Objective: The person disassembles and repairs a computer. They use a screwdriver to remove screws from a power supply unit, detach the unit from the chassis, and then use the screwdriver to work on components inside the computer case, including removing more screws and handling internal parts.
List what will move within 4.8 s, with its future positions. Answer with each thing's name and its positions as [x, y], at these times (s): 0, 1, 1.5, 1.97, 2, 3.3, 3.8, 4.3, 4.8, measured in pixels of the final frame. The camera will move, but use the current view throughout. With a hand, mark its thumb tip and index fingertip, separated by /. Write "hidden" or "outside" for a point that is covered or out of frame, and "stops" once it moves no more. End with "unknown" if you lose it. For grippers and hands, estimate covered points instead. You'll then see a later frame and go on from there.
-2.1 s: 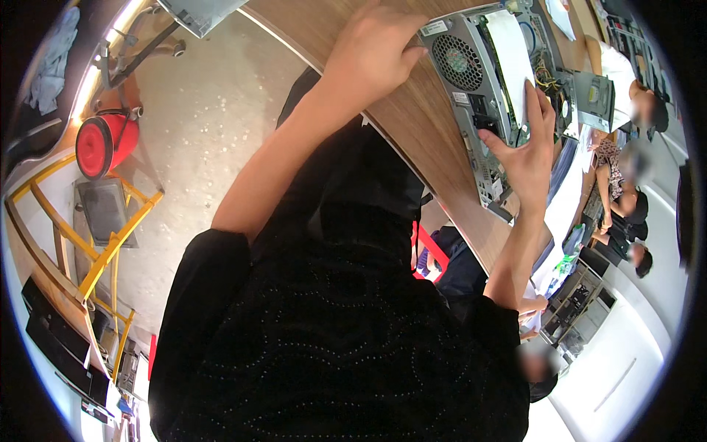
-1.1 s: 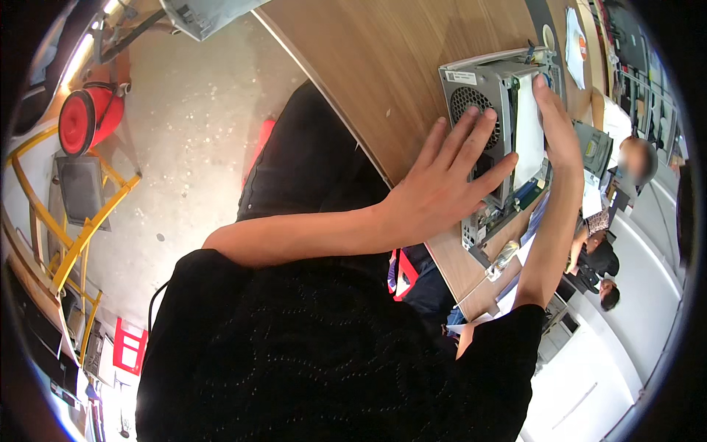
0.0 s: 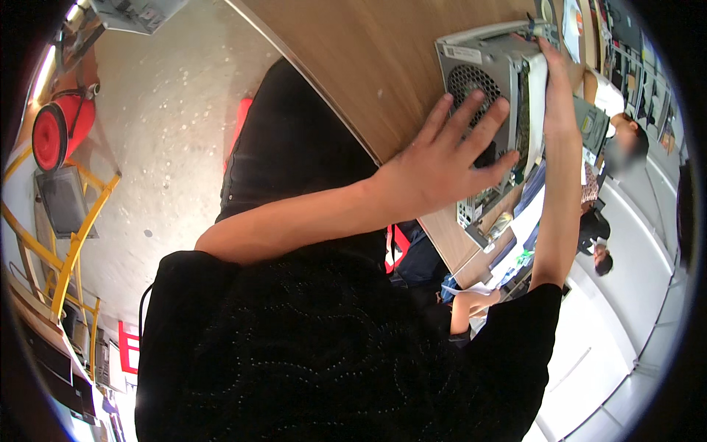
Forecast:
screwdriver with plastic-wrapped handle: [495, 232] [495, 232] [495, 232] [495, 232] [495, 232] [497, 215] [432, 270] [430, 249] [481, 286]
small screw: hidden hidden hidden hidden hidden hidden [424, 245] [417, 234] [427, 215]
left hand: [475, 168]/[512, 157] [385, 95]/[391, 45] outside unknown
right hand: [538, 40]/[513, 36] [501, 227]/[513, 211] [446, 192]/[448, 184] [452, 221]/[461, 221] [455, 225]/[466, 225] [490, 214]/[502, 217] [423, 262]/[438, 252] [424, 232]/[428, 229] [497, 320]/[498, 295]

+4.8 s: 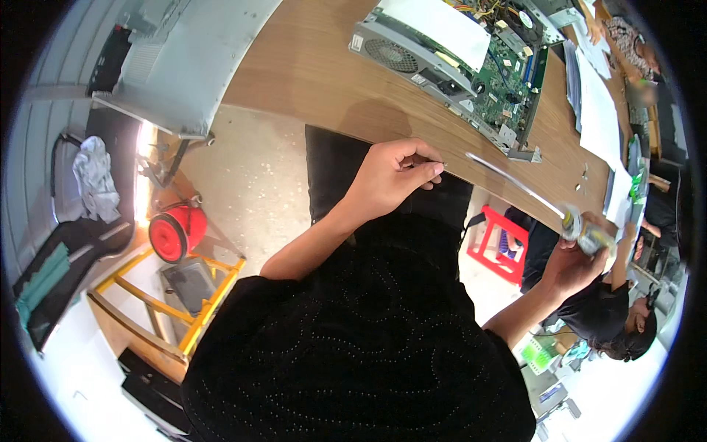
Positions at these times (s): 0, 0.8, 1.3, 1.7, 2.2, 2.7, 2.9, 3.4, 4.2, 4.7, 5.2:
screwdriver with plastic-wrapped handle: [569, 221] [510, 220] [500, 216] [497, 221] [490, 211] [478, 194] [476, 191] [457, 198] [409, 199] [405, 191] [404, 197]
small screw: [444, 164] [431, 153] [405, 145] [398, 141] [386, 141] [382, 132] [377, 133] [371, 112] [446, 80] stops
left hand: [438, 168]/[439, 167] [421, 153]/[425, 149] [391, 149]/[399, 144] [382, 141]/[393, 137] [374, 139]/[384, 136] [368, 127]/[380, 128] [366, 127]/[376, 129] [362, 113]/[372, 113] [437, 77]/[448, 85] [436, 72]/[447, 77] [435, 93]/[454, 105]
right hand: [604, 252]/[594, 222] [540, 253]/[544, 228] [530, 247]/[535, 221] [525, 254]/[532, 228] [520, 243]/[527, 219] [514, 224]/[517, 204] [512, 219]/[513, 200] [486, 238]/[491, 220] [394, 239]/[400, 215] [387, 231]/[394, 208] [409, 227]/[378, 196]

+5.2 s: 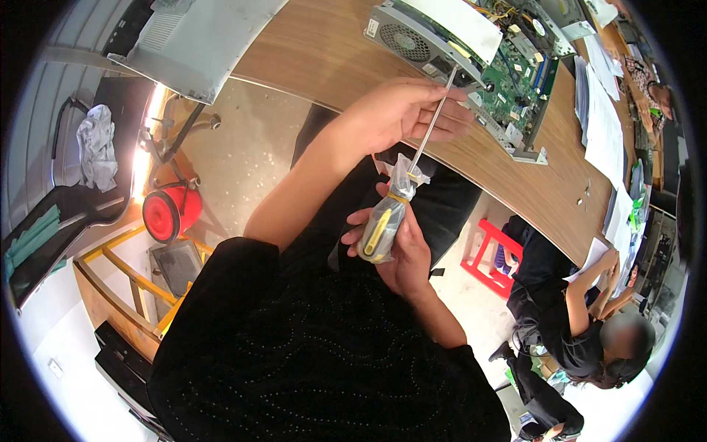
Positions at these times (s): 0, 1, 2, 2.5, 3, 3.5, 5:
screwdriver with plastic-wrapped handle: [405, 182] [396, 183] [387, 176] [384, 177] [372, 176] [382, 175] [414, 179]
left hand: [445, 82]/[463, 97] [426, 110]/[441, 127] [433, 94]/[452, 110] [437, 93]/[448, 108] [440, 92]/[443, 105] [447, 92]/[452, 101] [461, 77]/[456, 81]
right hand: [409, 214]/[379, 182] [510, 100]/[513, 88] [473, 16]/[477, 13] [475, 17]/[479, 17] [476, 17]/[480, 11] [472, 8]/[476, 11] [404, 210]/[396, 188]

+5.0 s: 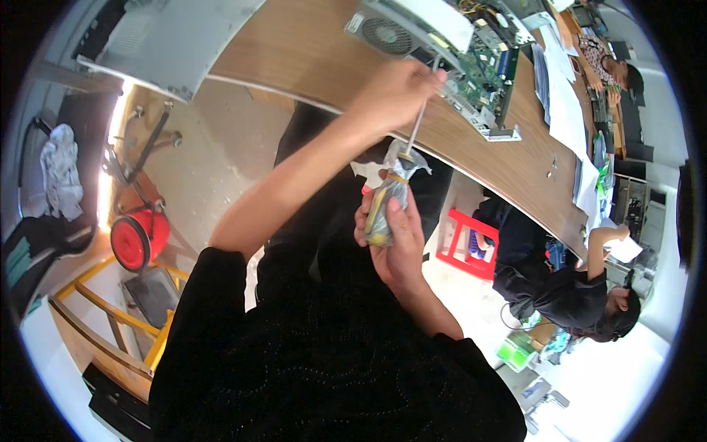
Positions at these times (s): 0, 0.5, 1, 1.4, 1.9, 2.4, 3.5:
open computer chassis with power supply: [453, 46] [438, 37] [448, 76] [452, 82] [458, 90] [482, 104] [462, 93]
screwdriver with plastic-wrapped handle: [402, 166] [405, 169] [451, 239] [490, 236] [490, 243] [476, 239] [437, 267]
small screw: hidden [425, 56] [445, 131] [466, 130] [486, 145] [469, 136] [394, 137]
left hand: [437, 66]/[431, 72] outside [393, 77]/[379, 49] [438, 70]/[421, 48] [453, 89]/[463, 62] [466, 106]/[480, 117] [412, 155]/[453, 65]
right hand: [397, 196]/[383, 178] [408, 197]/[389, 181] [455, 267]/[452, 245] [485, 259]/[509, 254] [497, 289]/[515, 275] [503, 279]/[498, 263] [472, 304]/[459, 287]

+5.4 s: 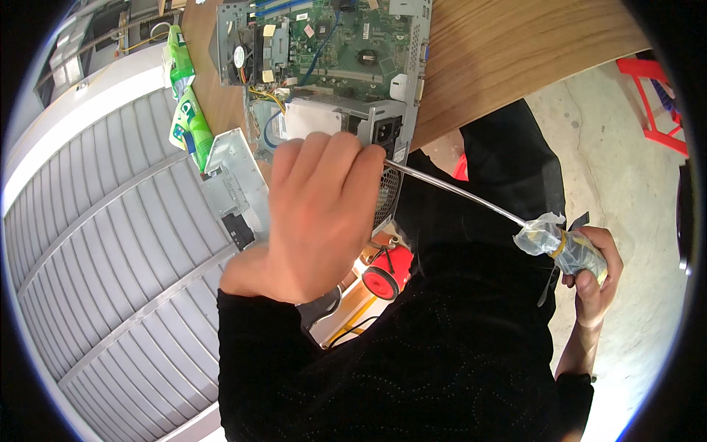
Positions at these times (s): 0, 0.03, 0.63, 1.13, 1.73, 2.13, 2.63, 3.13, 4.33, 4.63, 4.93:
screwdriver with plastic-wrapped handle: [539, 232] [539, 232] [541, 251] [521, 272] [529, 239] [512, 215] [505, 210] [510, 211] [529, 202] [520, 211] [523, 212]
small screw: [384, 161] [385, 161] [388, 200] [395, 264] [438, 177] [410, 149] [402, 146] [398, 145] [406, 147] stops
left hand: [365, 174]/[373, 159] [362, 179]/[370, 162] [370, 207]/[382, 193] [389, 268]/[390, 251] [429, 175]/[435, 172] [397, 148]/[409, 144] [393, 149]/[408, 148] [398, 158]/[410, 147] [463, 166]/[468, 157] [456, 176]/[462, 164] [457, 177]/[465, 163]
right hand: [584, 278]/[579, 230] [584, 278]/[579, 230] [583, 290]/[581, 244] [566, 281]/[548, 266] [549, 268]/[554, 245] [533, 243]/[540, 222] [522, 238]/[532, 215] [527, 239]/[537, 214] [577, 258]/[577, 214] [556, 274]/[581, 226] [546, 274]/[584, 221]

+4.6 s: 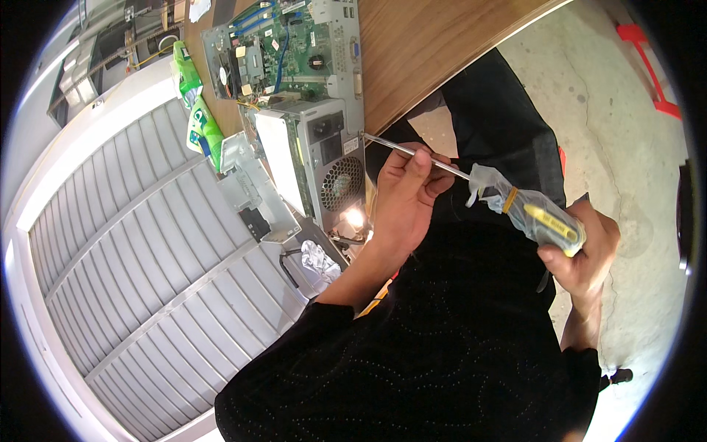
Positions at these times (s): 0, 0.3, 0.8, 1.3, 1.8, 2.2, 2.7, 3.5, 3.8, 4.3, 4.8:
open computer chassis with power supply: [294, 104] [294, 104] [294, 104] [294, 104] [294, 104] [294, 104] [294, 104] [294, 104] [294, 104] [271, 104] [198, 143]
screwdriver with plastic-wrapped handle: [490, 190] [491, 190] [492, 189] [491, 192] [482, 189] [473, 188] [466, 185] [583, 180] [432, 62] [325, 108] [236, 130]
small screw: [362, 135] [363, 134] [362, 133] [361, 136] [356, 134] [353, 134] [347, 133] hidden hidden hidden hidden
left hand: [413, 159]/[421, 146] [415, 159]/[424, 145] [419, 153]/[428, 143] [413, 146]/[430, 139] [413, 150]/[424, 138] [406, 157]/[415, 146] [399, 149]/[407, 145] [366, 196]/[359, 184] [367, 188]/[331, 175] [325, 177]/[348, 153] [180, 208]/[203, 186]
right hand: [532, 258]/[566, 205] [522, 258]/[562, 199] [521, 267]/[559, 203] [528, 249]/[550, 206] [520, 228]/[535, 201] [514, 231]/[531, 194] [499, 230]/[516, 200] [663, 242]/[641, 139] [412, 80]/[380, 28] [339, 120]/[288, 98] [213, 149]/[200, 103]

